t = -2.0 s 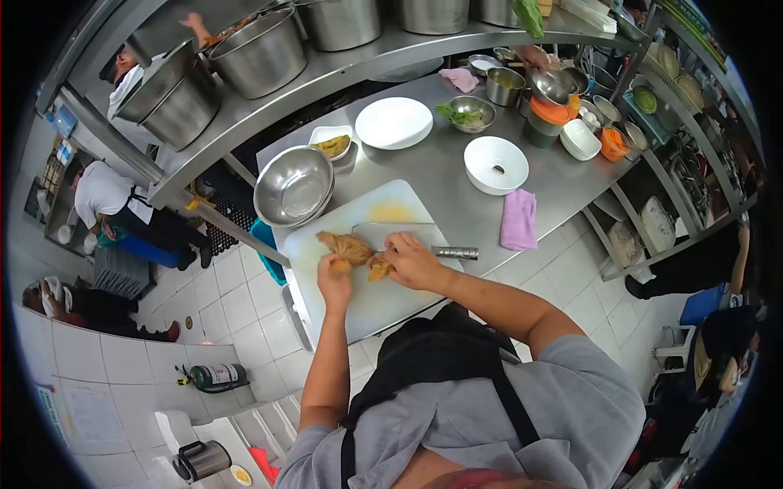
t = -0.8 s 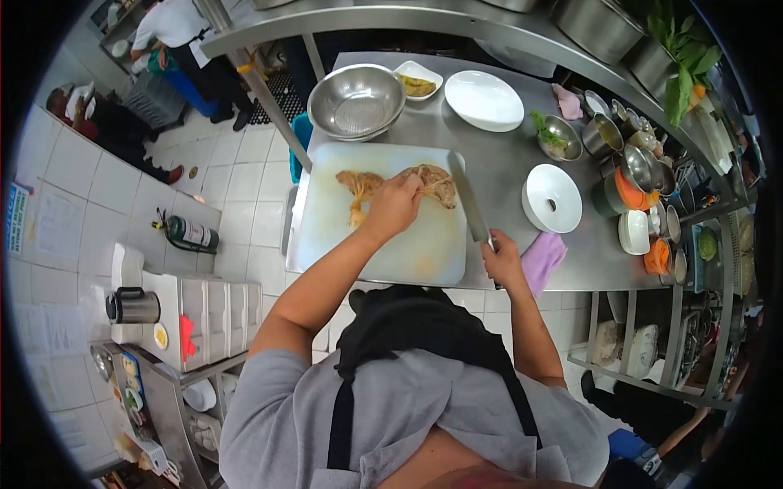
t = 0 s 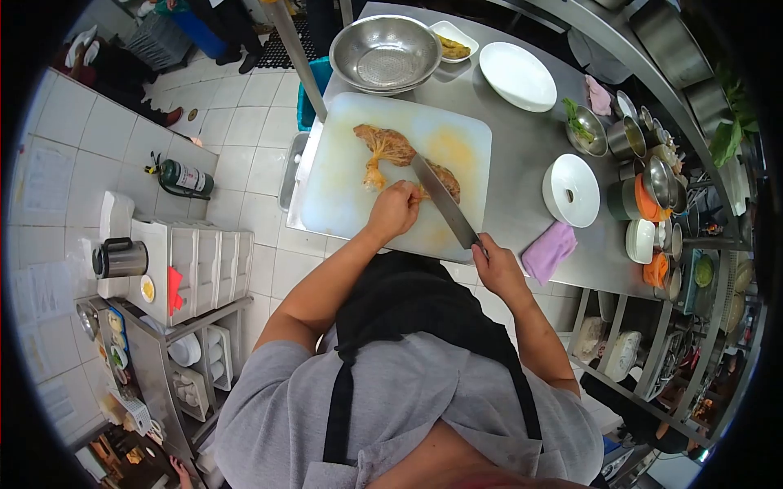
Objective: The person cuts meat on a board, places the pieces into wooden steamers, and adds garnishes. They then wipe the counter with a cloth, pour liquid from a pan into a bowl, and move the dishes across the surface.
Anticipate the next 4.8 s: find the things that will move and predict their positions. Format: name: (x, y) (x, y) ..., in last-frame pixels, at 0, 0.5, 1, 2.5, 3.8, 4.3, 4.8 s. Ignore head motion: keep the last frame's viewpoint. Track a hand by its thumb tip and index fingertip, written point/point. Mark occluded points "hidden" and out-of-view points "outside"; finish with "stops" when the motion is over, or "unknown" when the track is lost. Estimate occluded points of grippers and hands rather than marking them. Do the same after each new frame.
steel cleaver: (448, 205) (446, 218) (437, 211) (387, 181) (460, 151) (452, 153) (452, 153)
bagged portion of brown meat: (385, 145) (385, 145) (385, 145) (371, 155) stops
left hand: (415, 201)/(414, 196) (412, 205)/(411, 201) (411, 203)/(410, 200) (352, 182)/(349, 172) (281, 138)/(248, 119) (149, 31)/(118, 15) unknown
right hand: (475, 248)/(478, 240) (476, 256)/(483, 255) (467, 246)/(476, 247) (417, 210)/(429, 213) (475, 190)/(493, 190) (605, 171)/(603, 122) unknown

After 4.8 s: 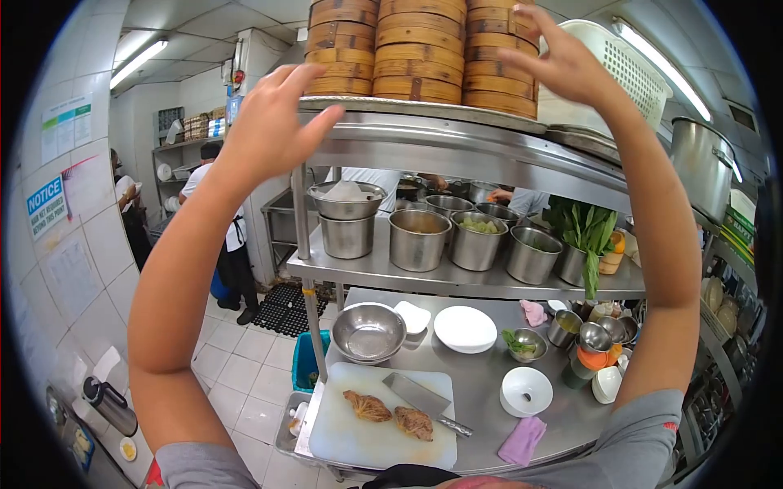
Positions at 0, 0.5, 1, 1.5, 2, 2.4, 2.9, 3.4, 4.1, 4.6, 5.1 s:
round bamboo steamer: hidden hidden hidden hidden hidden (407, 291) (501, 452) (508, 437) (495, 432) stops
round bamboo steamer: hidden hidden hidden (424, 1) (525, 292) (527, 429) (568, 426) (547, 440) (537, 425) stops
left hand: (331, 108)/(318, 69) (370, 118)/(347, 97) (365, 121)/(344, 101) (369, 107)/(343, 78) (358, 73)/(347, 41) (401, 264)/(412, 247) (508, 432)/(518, 431) (527, 461)/(528, 446) (542, 447)/(544, 431) (531, 443)/(526, 427) (529, 447)/(532, 428)
right hand: (511, 53)/(520, 17) outside outside outside (659, 174)/(666, 143) (520, 444)/(543, 436) (570, 444)/(589, 436) (554, 463)/(566, 446) (560, 480)/(566, 472) (526, 468)/(528, 464) (514, 451)/(518, 445)

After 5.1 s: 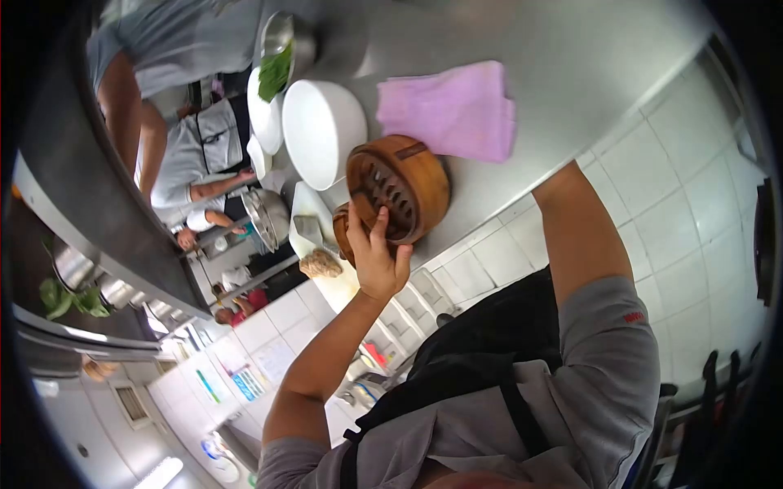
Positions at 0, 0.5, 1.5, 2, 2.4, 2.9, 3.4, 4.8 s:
bagged portion of brown meat: (322, 264) (322, 264) (322, 264) (322, 264) (323, 261) (344, 272) (369, 231) (385, 200)
small white dish: hidden hidden (355, 169) (345, 243) (354, 250) stops
left hand: (411, 242)/(382, 207) (408, 244)/(375, 209) (326, 335)/(314, 327) (305, 315)/(301, 312) (311, 287)/(305, 273) (304, 287)/(305, 275) (322, 261)/(314, 244) (323, 252)/(325, 249)
right hand: (510, 127)/(509, 109) (505, 105)/(503, 84) (334, 270)/(270, 215) (317, 296)/(294, 275) (317, 286)/(297, 268) (321, 321)/(306, 285) (344, 289)/(320, 261) (319, 246)/(326, 248)

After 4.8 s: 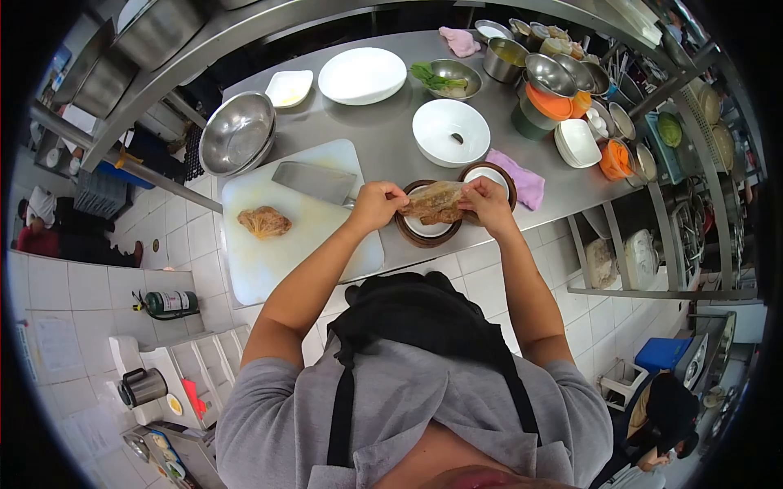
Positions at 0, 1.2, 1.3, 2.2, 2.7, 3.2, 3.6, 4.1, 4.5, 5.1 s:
clear stained plastic bag: (436, 196) (437, 173) (429, 177) (164, 261) hidden hidden hidden hidden hidden hidden
left hand: (405, 200)/(402, 199) (418, 190)/(418, 179) (424, 197)/(424, 183) (168, 262)/(170, 262) (199, 228)/(197, 227) (394, 216)/(395, 205) (400, 212)/(398, 205) (395, 202)/(392, 198) (384, 193)/(386, 193) (411, 209)/(413, 211)
right hand: (465, 187)/(464, 192) (459, 165)/(454, 167) (440, 166)/(436, 167) (400, 157)/(401, 156) (400, 167)/(399, 155) (434, 226)/(433, 209) (446, 238)/(445, 226) (446, 209)/(446, 188) (454, 216)/(454, 205) (456, 221)/(458, 193)

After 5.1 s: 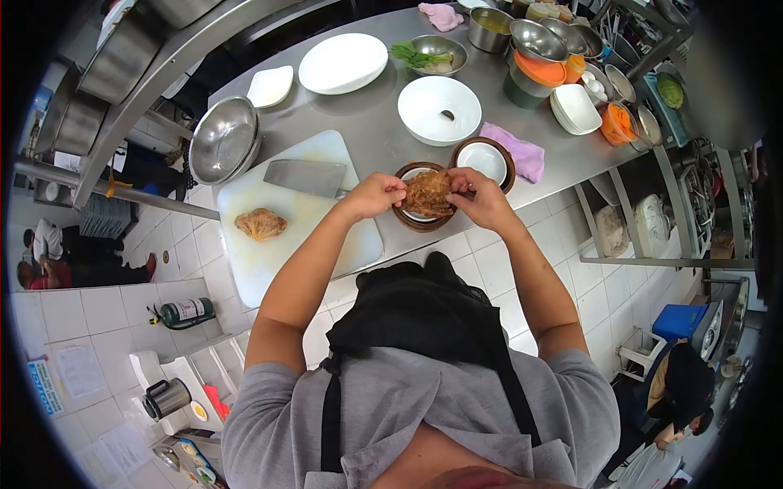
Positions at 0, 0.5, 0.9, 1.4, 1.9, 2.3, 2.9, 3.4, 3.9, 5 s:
bagged portion of brown meat: (261, 224) (261, 224) (261, 224) (261, 224) (261, 224) (267, 224) (349, 210) (442, 208) (483, 176) (488, 166)
left hand: (403, 195)/(406, 196) (418, 220)/(421, 175) (416, 215)/(415, 178) (420, 219)/(417, 175) (289, 192)/(267, 169) (272, 240)/(261, 206) (357, 221)/(349, 196) (448, 229)/(446, 173) (471, 158)/(469, 161) (468, 157)/(467, 153)
right hand: (451, 203)/(450, 173) (441, 219)/(442, 177) (437, 217)/(440, 175) (432, 219)/(435, 176) (435, 210)/(445, 172) (360, 226)/(350, 201) (359, 206)/(362, 189) (450, 203)/(438, 207) (506, 178)/(501, 176) (505, 178)/(508, 160)

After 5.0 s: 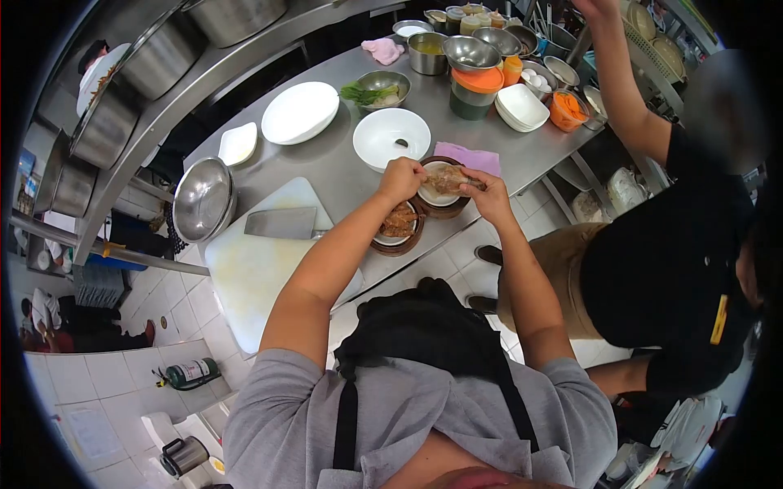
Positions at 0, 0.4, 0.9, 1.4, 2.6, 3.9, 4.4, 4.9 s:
clear stained plastic bag: hidden hidden hidden hidden (448, 171) (479, 169) (485, 166) (464, 159)
left hand: (423, 177)/(422, 173) (424, 177)/(426, 178) (442, 165)/(439, 168) (446, 172)/(450, 166) (429, 196)/(430, 169) (438, 198)/(444, 171) (447, 200)/(451, 165) (443, 198)/(447, 164)
right hand: (460, 188)/(460, 171) (461, 191)/(463, 173) (460, 192)/(464, 168) (458, 187)/(465, 166) (463, 180)/(461, 177) (487, 176)/(483, 176) (493, 172)/(489, 172) (474, 165)/(475, 169)

